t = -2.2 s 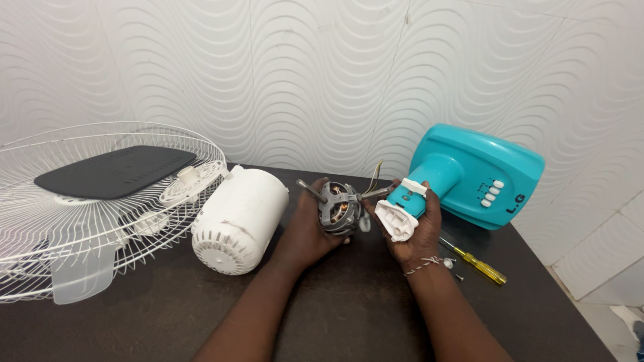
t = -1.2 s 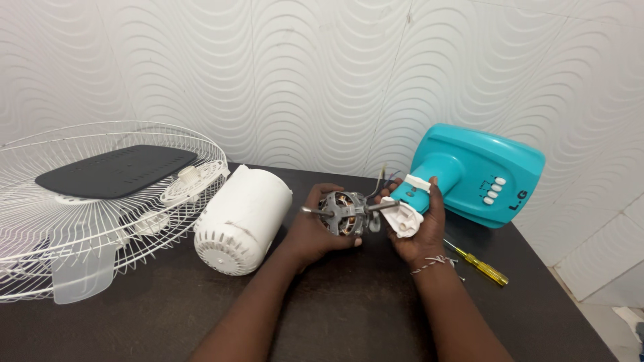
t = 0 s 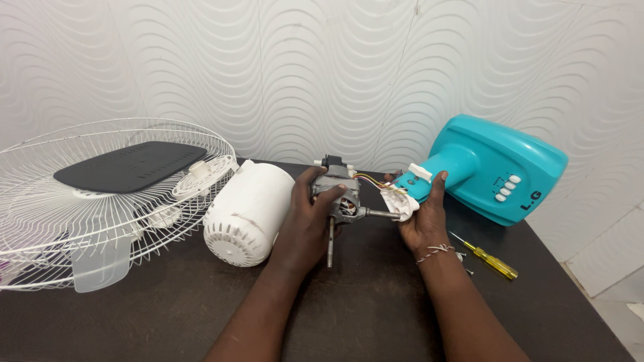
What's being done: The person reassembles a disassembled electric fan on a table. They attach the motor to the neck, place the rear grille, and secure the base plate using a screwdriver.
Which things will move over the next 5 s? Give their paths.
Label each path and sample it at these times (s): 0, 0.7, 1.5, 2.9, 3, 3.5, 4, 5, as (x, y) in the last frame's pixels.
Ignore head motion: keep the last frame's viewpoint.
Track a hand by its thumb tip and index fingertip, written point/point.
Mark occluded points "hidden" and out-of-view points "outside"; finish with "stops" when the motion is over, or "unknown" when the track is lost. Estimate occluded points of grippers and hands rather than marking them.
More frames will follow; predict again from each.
metal fan motor: (337, 193) (333, 191) (335, 189) (336, 201) (338, 201) (340, 202) (350, 215) (352, 213)
teal fan stand: (480, 171) (486, 173) (489, 181) (482, 176) (480, 174) (481, 172) (477, 173) (475, 168)
left hand: (339, 226)/(343, 183) (332, 212)/(342, 181) (333, 211)/(345, 182) (342, 233)/(331, 186) (345, 237)/(331, 188) (319, 219)/(324, 180) (355, 190)/(365, 179) (364, 196)/(364, 195)
right hand: (450, 174)/(409, 172) (451, 177)/(414, 172) (437, 177)/(398, 170) (407, 175)/(392, 176) stops

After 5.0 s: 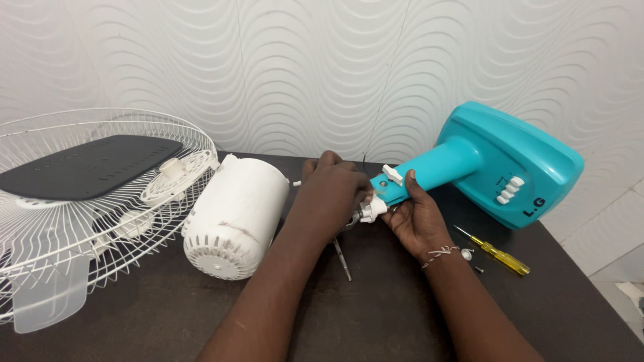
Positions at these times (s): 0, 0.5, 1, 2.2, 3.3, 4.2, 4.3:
metal fan motor: (351, 219) (350, 218) (354, 217) (350, 220) (316, 181) stops
left hand: (365, 200)/(365, 198) (369, 200)/(369, 189) (354, 201)/(359, 195) (354, 194)/(359, 182) (371, 220)/(367, 190) stops
right hand: (413, 172)/(389, 175) (415, 173)/(391, 175) (414, 171)/(392, 174) (414, 172)/(392, 172) (410, 175)/(390, 176) (408, 185)/(404, 183) (409, 185)/(404, 184)

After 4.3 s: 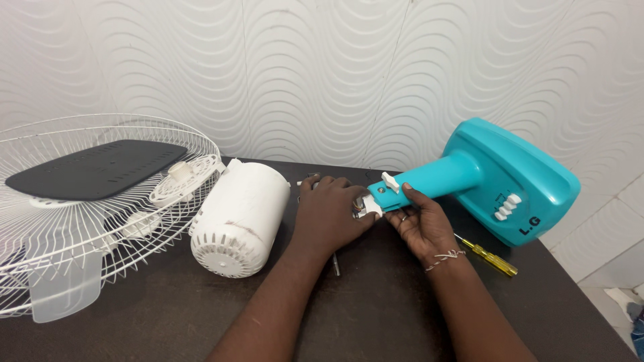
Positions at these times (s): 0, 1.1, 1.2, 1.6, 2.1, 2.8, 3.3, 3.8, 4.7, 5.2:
metal fan motor: (316, 184) (335, 205) (337, 205) (338, 205) (338, 205) (336, 205) (330, 208) stops
teal fan stand: (485, 179) (507, 193) (509, 193) (510, 197) (513, 203) (511, 203) (542, 207) stops
round white slotted motor cover: (185, 179) (185, 179) (185, 179) (185, 179) (185, 179) (185, 179) (185, 179) (211, 159) (208, 167) (195, 119)
left hand: (373, 219)/(363, 195) (334, 223)/(320, 183) (336, 222)/(321, 184) (340, 224)/(322, 186) (340, 224)/(321, 186) (339, 234)/(329, 194) (301, 246)/(310, 223) (210, 171)/(195, 155) (182, 168)/(184, 166) (174, 134)/(175, 113)
right hand: (406, 189)/(401, 187) (409, 188)/(403, 188) (411, 188)/(405, 190) (414, 187)/(407, 191) (412, 189)/(406, 190) (417, 191)/(407, 198) (432, 190)/(423, 200) (368, 204)/(381, 211) (355, 211)/(368, 217) (353, 210)/(368, 217)

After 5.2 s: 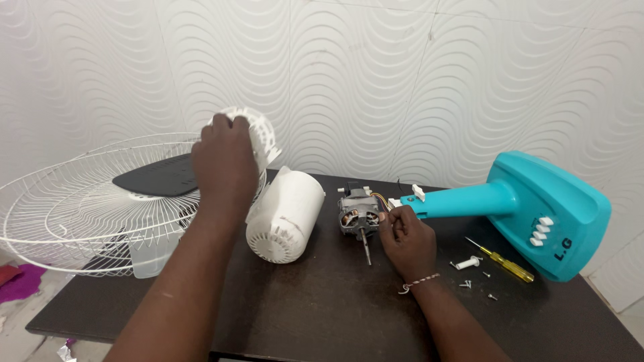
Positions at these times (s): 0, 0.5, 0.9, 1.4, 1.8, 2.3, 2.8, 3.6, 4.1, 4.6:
metal fan motor: (358, 213) (366, 213) (371, 212) (371, 213) (369, 210) (368, 209) (369, 212) (362, 206) stops
round white slotted motor cover: (252, 139) (377, 194) (412, 190) (462, 191) (486, 196) (464, 192) (460, 189) (457, 191) (453, 193) (450, 195)
left hand: (241, 149)/(242, 134) (375, 210)/(374, 190) (355, 227)/(365, 204) (375, 248)/(362, 192) (381, 242)/(361, 192) (380, 241)/(360, 192) (379, 237)/(358, 192) (366, 222)/(344, 185) stops
right hand: (380, 215)/(393, 222) (391, 217)/(401, 199) (421, 203)/(425, 197) (476, 201)/(479, 197) (503, 211)/(503, 202) (482, 202)/(480, 202) (475, 199)/(474, 196) (470, 206)/(468, 200) (470, 206)/(463, 202) (463, 208)/(457, 205)

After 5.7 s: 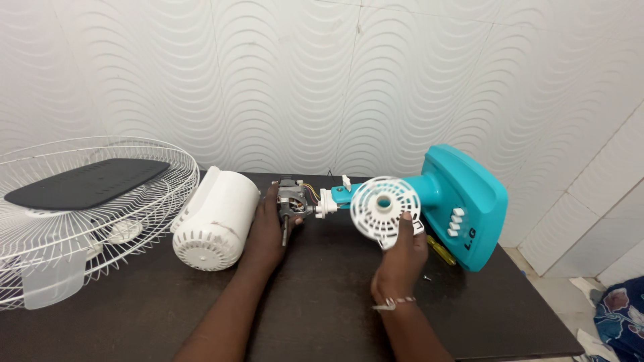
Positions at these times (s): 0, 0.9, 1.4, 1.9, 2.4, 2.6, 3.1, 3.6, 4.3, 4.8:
round white slotted motor cover: (385, 209) (344, 258) (341, 258) (336, 260) stops
black base plate: (89, 184) (89, 184) (89, 184) (89, 184) (109, 179) (120, 183) (130, 168) (100, 161) (128, 120) (288, 90)
left hand: (298, 219)/(273, 184) (283, 236)/(273, 196) (254, 202)/(251, 204) (142, 215)/(122, 208) (120, 197)/(118, 195) (119, 188)/(120, 189) (118, 170)/(114, 172) (82, 157)/(77, 155) (91, 100)/(94, 100) (249, 121)/(248, 112)
right hand: (409, 216)/(403, 208) (357, 244)/(367, 243) (357, 245)/(366, 241) (334, 219)/(339, 221) (326, 222)/(331, 219) (324, 222)/(328, 218) (332, 228)/(337, 226) (340, 244)/(345, 244) (345, 245)/(348, 246) (363, 216)/(355, 205)

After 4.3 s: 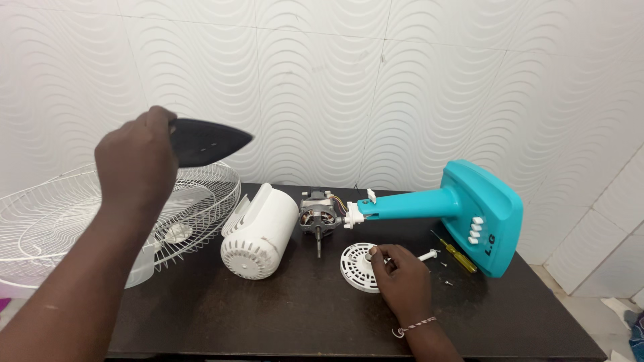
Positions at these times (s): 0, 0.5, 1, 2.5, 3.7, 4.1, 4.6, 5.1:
teal fan stand: (464, 209) (464, 209) (464, 209) (477, 207) (482, 216) (461, 253) (460, 247) (444, 246)
black base plate: (201, 142) (340, 121) (471, 172) (558, 237) (583, 240) (555, 231) (505, 268) (494, 275)
left hand: (164, 124)/(166, 124) (295, 140)/(295, 133) (426, 231)/(436, 219) (527, 234)/(466, 189) (511, 247)/(470, 187) (448, 274)/(438, 220) (466, 265)/(434, 224) (488, 300)/(425, 233)
right hand: (373, 251)/(376, 253) (390, 223)/(383, 213) (504, 194)/(493, 180) (561, 266)/(544, 259) (556, 261)/(542, 253) (547, 256)/(533, 244) (518, 304)/(494, 292) (503, 305)/(478, 291)

